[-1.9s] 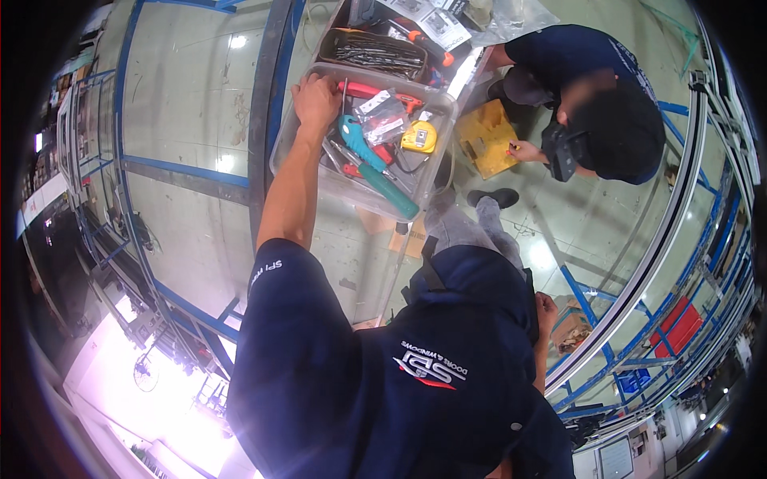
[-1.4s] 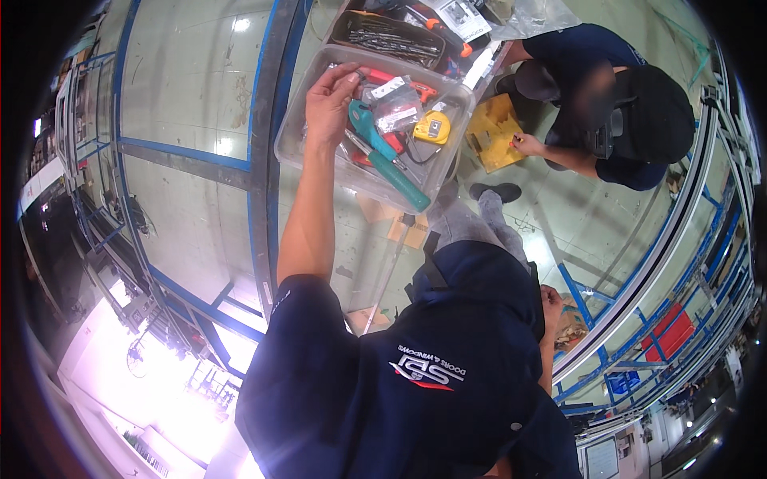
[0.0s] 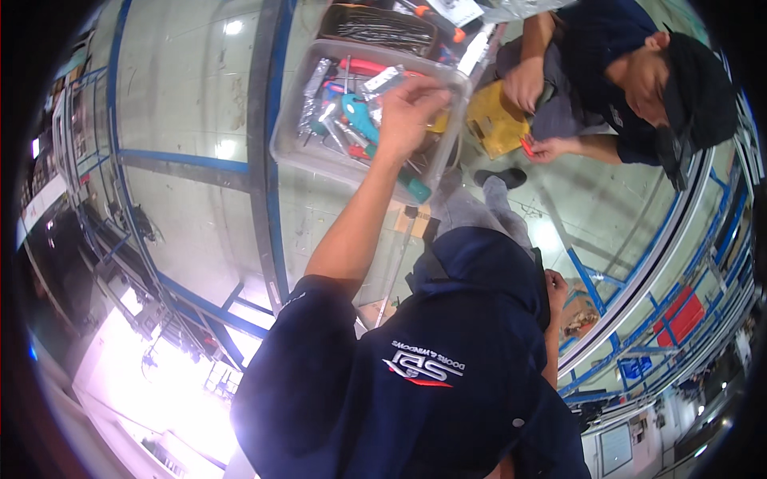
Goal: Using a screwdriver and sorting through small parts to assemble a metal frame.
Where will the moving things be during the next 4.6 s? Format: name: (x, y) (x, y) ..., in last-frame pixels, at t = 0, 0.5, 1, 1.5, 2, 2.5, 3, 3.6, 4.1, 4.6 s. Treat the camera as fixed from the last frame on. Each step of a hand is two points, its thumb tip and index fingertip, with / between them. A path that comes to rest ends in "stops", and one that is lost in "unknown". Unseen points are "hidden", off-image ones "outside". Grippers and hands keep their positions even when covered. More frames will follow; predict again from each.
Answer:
left hand: (443, 95)/(443, 87) (318, 79)/(310, 77) (336, 108)/(331, 106) (333, 64)/(326, 64) (318, 67)/(309, 67) (333, 69)/(328, 68) (336, 64)/(329, 62) (276, 70)/(294, 72) (335, 73)/(333, 68) (274, 89)/(280, 95)

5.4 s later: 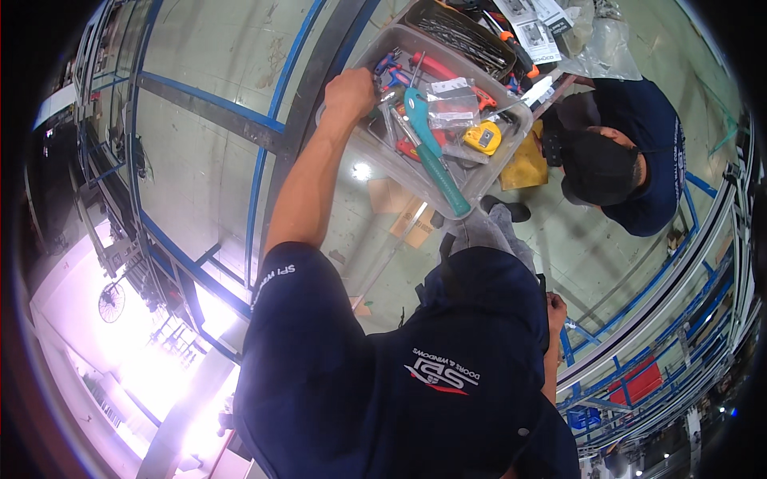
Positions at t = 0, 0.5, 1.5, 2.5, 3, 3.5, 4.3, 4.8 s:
bunch of small black plastic parts: hidden hidden hidden (460, 149) (462, 154) (316, 65) hidden hidden
teal tool with metal rod: (417, 109) (417, 109) (417, 109) (417, 109) (417, 109) (417, 109) (420, 111) (431, 121)
left hand: (366, 88)/(367, 80) (352, 103)/(355, 92) (372, 98)/(363, 96) (436, 114)/(480, 120) (443, 115)/(484, 129) (301, 41)/(317, 59) outside outside
right hand: (546, 295)/(547, 295) (543, 304)/(541, 303) (534, 306)/(532, 305) (543, 300)/(543, 298) (543, 299)/(541, 299) (544, 299)/(543, 299) (417, 74)/(434, 82) (441, 74)/(444, 89)

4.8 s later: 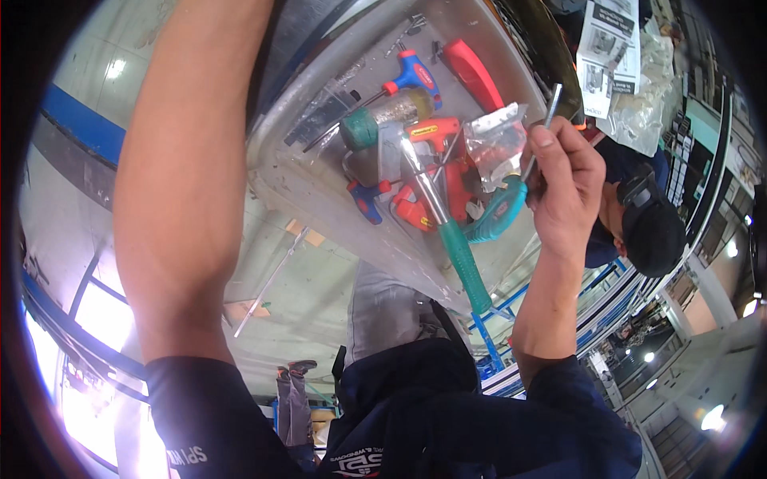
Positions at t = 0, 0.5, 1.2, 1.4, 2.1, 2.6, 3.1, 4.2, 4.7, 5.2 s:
bunch of small black plastic parts: hidden hidden hidden hidden hidden hidden hidden (553, 40) (554, 26) (556, 2)
teal tool with metal rod: (503, 206) (506, 253) (461, 154) stops
tool with thick red handle: (473, 74) (473, 74) (462, 64) (499, 82) (585, 137) (470, 65) (511, 96) stops
right hand: (543, 127)/(529, 147) (514, 207)/(525, 234) (474, 81)/(467, 46) (502, 99)/(506, 59) (564, 148)/(584, 116) (471, 93)/(466, 53) (492, 135)/(495, 124) (569, 207)/(580, 198) (533, 227)/(544, 220) (538, 240)/(546, 231)

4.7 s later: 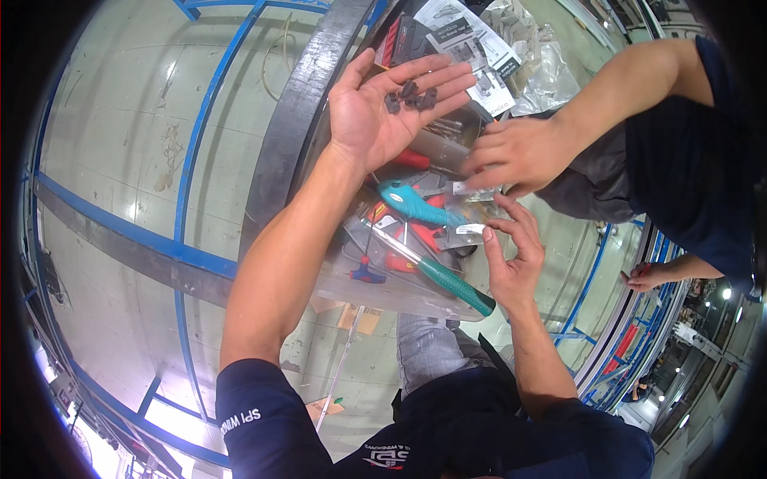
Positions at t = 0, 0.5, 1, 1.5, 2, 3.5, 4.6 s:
bunch of small black plastic parts: (410, 97) (398, 83) (375, 69) (353, 57) (331, 46) (316, 47) (305, 53)
small oblong black piece: hidden hidden hidden hidden hidden (541, 173) (577, 210)
left hand: (372, 52)/(448, 60) (352, 36)/(437, 42) (278, 10)/outside (280, 10)/outside (282, 9)/outside (277, 13)/outside (279, 11)/outside
right hand: (487, 232)/(492, 223) (493, 239)/(496, 230) (425, 187)/(422, 173) (364, 165)/(377, 155) (376, 153)/(385, 141) (555, 186)/(543, 176) (584, 214)/(581, 196)

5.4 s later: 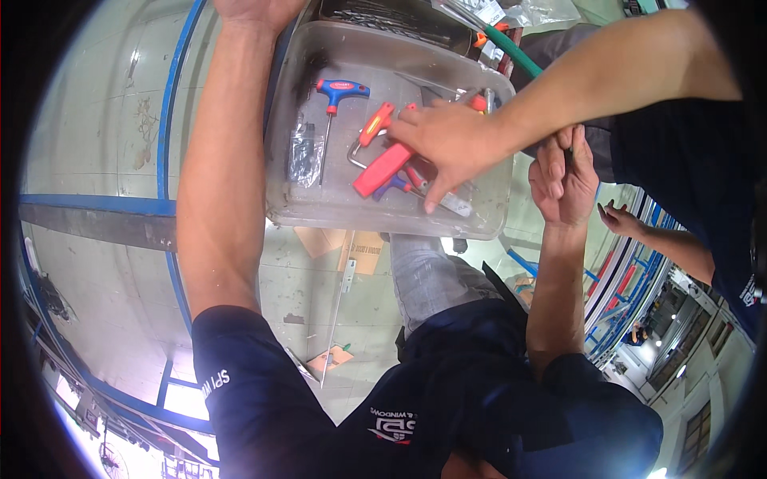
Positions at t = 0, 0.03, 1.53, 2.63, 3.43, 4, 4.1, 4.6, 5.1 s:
right hand: (585, 129)/(567, 138) (584, 132)/(567, 144) (408, 141)/(406, 149) (349, 71)/(356, 62) (321, 92)/(336, 85) (479, 111)/(467, 126) (460, 114)/(454, 129) (474, 52)/(481, 39) (491, 62)/(496, 62)

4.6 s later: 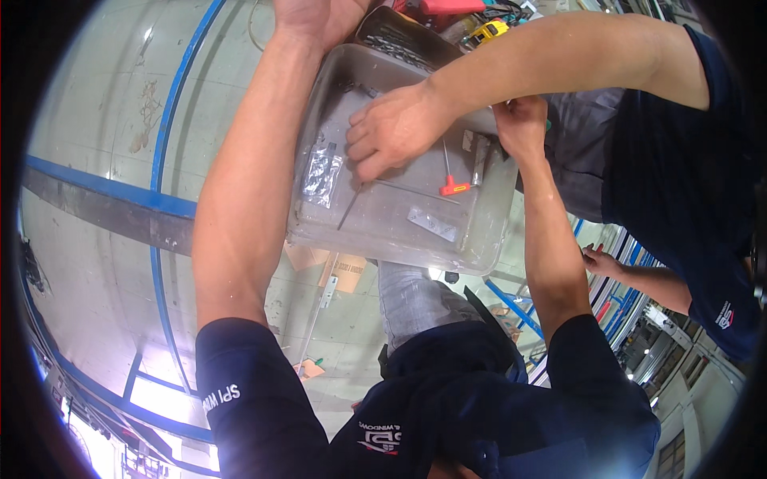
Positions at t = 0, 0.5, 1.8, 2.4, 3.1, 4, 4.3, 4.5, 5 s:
small clear zip bag of dark hardware: (321, 172) (321, 172) (321, 172) (324, 174) (476, 136) (472, 151) (457, 145) (444, 155) (440, 154)
small ribbed black plastic piece: hidden hidden hidden hidden hidden (417, 115) (382, 104) stops
left hand: outside outside outside outside (476, 49)/(457, 67) (421, 105)/(414, 97) (437, 95)/(423, 93) (432, 93)/(414, 90) (442, 104)/(420, 100)
right hand: (487, 95)/(496, 84) (502, 107)/(507, 108) (531, 85)/(535, 97) (332, 188)/(354, 167) (481, 136)/(471, 121) (483, 158)/(469, 143) (474, 151)/(465, 136) (457, 151)/(454, 139) (454, 166)/(454, 155)

